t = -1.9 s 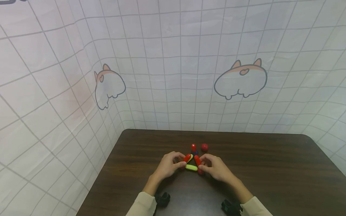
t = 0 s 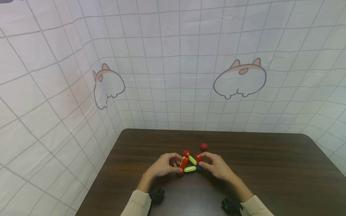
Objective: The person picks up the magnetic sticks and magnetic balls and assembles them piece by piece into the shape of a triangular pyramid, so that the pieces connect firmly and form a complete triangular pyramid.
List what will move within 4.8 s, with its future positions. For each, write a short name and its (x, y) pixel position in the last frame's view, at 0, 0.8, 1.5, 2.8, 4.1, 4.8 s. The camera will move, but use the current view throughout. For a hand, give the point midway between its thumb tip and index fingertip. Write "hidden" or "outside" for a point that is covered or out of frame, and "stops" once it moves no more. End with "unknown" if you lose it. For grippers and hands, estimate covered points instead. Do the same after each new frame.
right hand: (197, 158) (195, 160) (195, 161) (209, 148) (200, 146) (203, 147)

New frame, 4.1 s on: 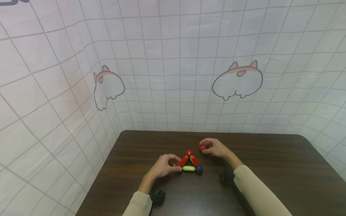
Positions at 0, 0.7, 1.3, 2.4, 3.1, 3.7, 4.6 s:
red magnetic ball: (203, 148) (205, 149) (203, 147) (190, 152) (190, 153) (189, 153) (191, 151)
right hand: (200, 146) (202, 147) (200, 147) (188, 151) (187, 151) (187, 152) (200, 163)

